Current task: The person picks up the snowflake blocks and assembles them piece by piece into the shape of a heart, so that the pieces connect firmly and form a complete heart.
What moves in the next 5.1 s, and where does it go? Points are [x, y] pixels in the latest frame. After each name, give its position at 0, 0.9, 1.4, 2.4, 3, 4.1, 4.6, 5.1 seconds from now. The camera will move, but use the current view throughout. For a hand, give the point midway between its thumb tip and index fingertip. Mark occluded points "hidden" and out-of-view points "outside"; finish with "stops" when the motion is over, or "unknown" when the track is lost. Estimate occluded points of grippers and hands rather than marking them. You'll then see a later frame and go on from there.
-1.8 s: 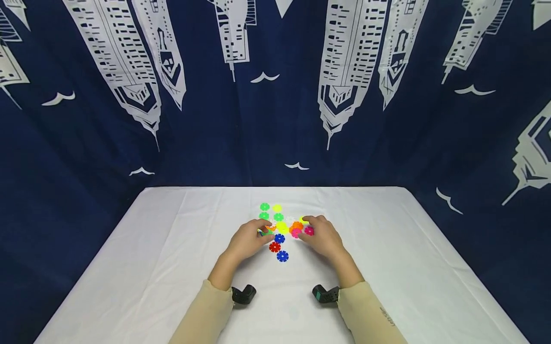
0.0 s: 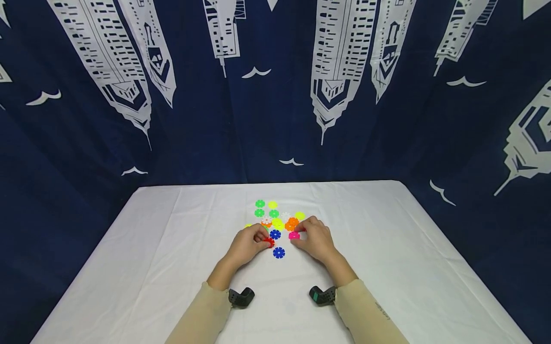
red snowflake block: [269, 242] [272, 223] [275, 221] [278, 221] [280, 222] [273, 216] stops
pink snowflake block: [294, 235] [287, 222] [287, 221] [288, 221] [288, 223] [282, 222] stops
left hand: [276, 241] [279, 223] [282, 222] [286, 221] [286, 221] [281, 215] stops
right hand: [300, 236] [291, 223] [291, 223] [291, 223] [289, 225] [312, 221] [310, 232] [306, 232]

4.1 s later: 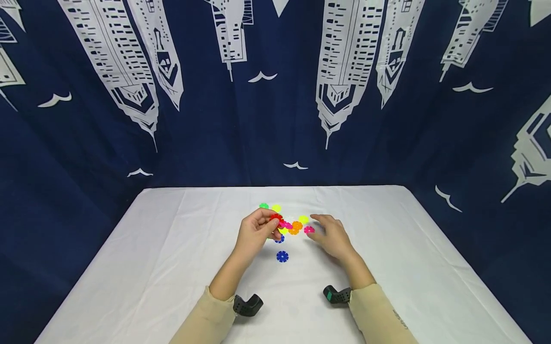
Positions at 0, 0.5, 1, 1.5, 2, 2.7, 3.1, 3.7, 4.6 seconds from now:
red snowflake block: [277, 219] [277, 220] [278, 220] [278, 222] [279, 221] [281, 220] [282, 222] [285, 222] [285, 226]
pink snowflake block: [287, 226] [287, 226] [288, 227] [288, 228] [289, 228] [287, 229] [283, 233] stops
pink snowflake block: [309, 230] [307, 232] [304, 234] [305, 238] [305, 228] [297, 215] [293, 219] [293, 216] [289, 220]
right hand: [316, 225] [314, 236] [310, 236] [309, 239] [312, 225] [302, 213] [299, 217] [298, 217] [295, 221]

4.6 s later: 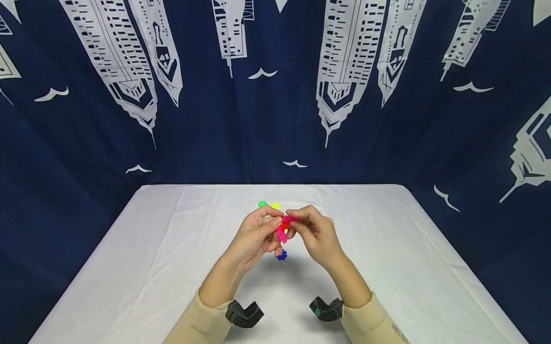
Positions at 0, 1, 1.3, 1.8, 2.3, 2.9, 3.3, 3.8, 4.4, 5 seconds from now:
red snowflake block: [285, 225] [281, 217] [278, 211] [283, 223] [276, 220] [273, 221] [273, 221] [272, 220] [270, 218] [268, 218]
pink snowflake block: [282, 235] [284, 227] [274, 202] [275, 219] [268, 219] [265, 219] [266, 219] [264, 219] [268, 213] [268, 211]
dark blue snowflake block: [282, 254] [282, 254] [282, 254] [282, 254] [282, 254] [282, 253] [284, 253] [287, 233] [299, 213] [295, 213]
right hand: [294, 220] [299, 212] [300, 213] [300, 219] [292, 225] [284, 256] [286, 254] [289, 235] [304, 212] [298, 215]

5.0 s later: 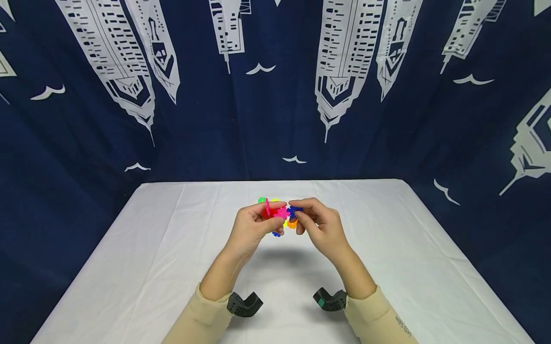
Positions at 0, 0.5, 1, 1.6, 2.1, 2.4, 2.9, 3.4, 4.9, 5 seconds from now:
red snowflake block: [268, 214] [269, 214] [282, 212] [284, 241] [271, 230] stops
pink snowflake block: [268, 207] [271, 207] [273, 206] [273, 239] [261, 228] [261, 229] [261, 228] [262, 229] stops
pink snowflake block: [281, 213] [283, 214] [290, 211] [285, 231] [273, 219] [272, 218] [272, 219] [273, 219] [277, 221] [277, 221]
dark blue snowflake block: [294, 209] [294, 210] [300, 205] [286, 215] [274, 207] [273, 207] [273, 207] [274, 208] [280, 211] [280, 211]
left hand: [292, 213] [294, 214] [291, 209] [293, 218] [279, 205] [280, 202] [281, 203] [282, 204] [285, 208] [285, 208]
right hand: [298, 211] [297, 210] [306, 204] [297, 214] [301, 207] [299, 217] [300, 224] [302, 225] [296, 214] [295, 214]

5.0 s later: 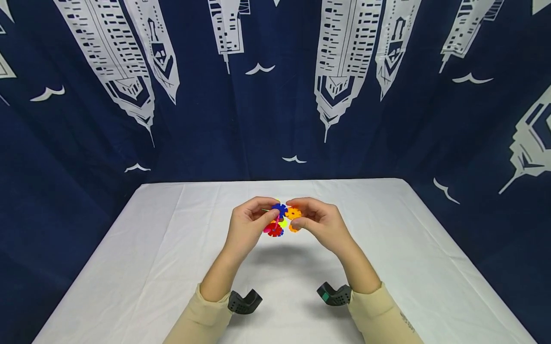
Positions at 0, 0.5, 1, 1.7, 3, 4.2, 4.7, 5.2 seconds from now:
pink snowflake block: [266, 230] [270, 230] [269, 230] [270, 233] [271, 241] stops
dark blue snowflake block: [280, 210] [282, 210] [283, 212] [283, 213] [270, 217] stops
orange snowflake block: [294, 213] [295, 213] [295, 214] [295, 213] [282, 212] [285, 216] stops
orange snowflake block: [294, 228] [294, 228] [294, 228] [294, 228] [294, 228] [297, 232] [306, 216] [304, 206]
left hand: [285, 208] [287, 206] [289, 210] [288, 210] [291, 215] stops
right hand: [295, 214] [296, 214] [296, 216] [296, 216] [300, 205] [300, 233] [306, 218] [308, 204]

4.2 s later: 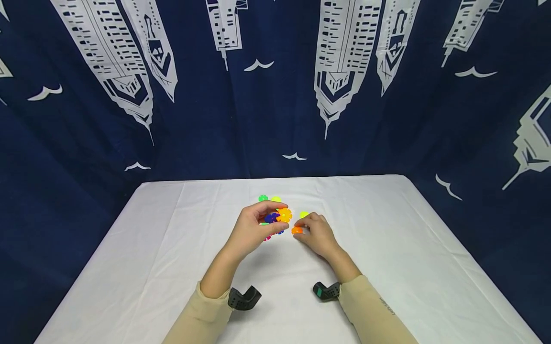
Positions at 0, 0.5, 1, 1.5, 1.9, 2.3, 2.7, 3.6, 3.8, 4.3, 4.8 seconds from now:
red snowflake block: hidden hidden [275, 234] [276, 231] [275, 232] [276, 233] [277, 234] [278, 233] [280, 232] [283, 242] [274, 234]
pink snowflake block: [268, 237] [268, 237] [267, 237] [266, 236] [265, 237] [265, 239] [265, 240] [267, 238] [269, 237] [272, 249] [265, 242]
pink snowflake block: hidden hidden hidden hidden hidden hidden hidden hidden hidden [275, 238] [266, 230]
dark blue snowflake block: [271, 218] [272, 218] [270, 217] [268, 215] [268, 216] [268, 217] [268, 217] [269, 215] [270, 215] [270, 231] [260, 225]
orange snowflake block: [284, 215] [285, 215] [283, 215] [280, 212] [280, 213] [281, 214] [282, 214] [283, 212] [283, 212] [275, 226] [267, 218]
orange snowflake block: [297, 230] [305, 214] [303, 204] [295, 205] [295, 207] [295, 209] [291, 209] [291, 208] [292, 206] [281, 213] [270, 206]
left hand: [293, 216] [293, 216] [292, 216] [290, 212] [290, 214] [291, 215] [291, 216] [292, 214] [291, 212] [287, 212] [276, 203]
right hand: [300, 231] [307, 216] [308, 202] [300, 205] [301, 206] [300, 207] [297, 209] [297, 206] [300, 204] [290, 210] [287, 225]

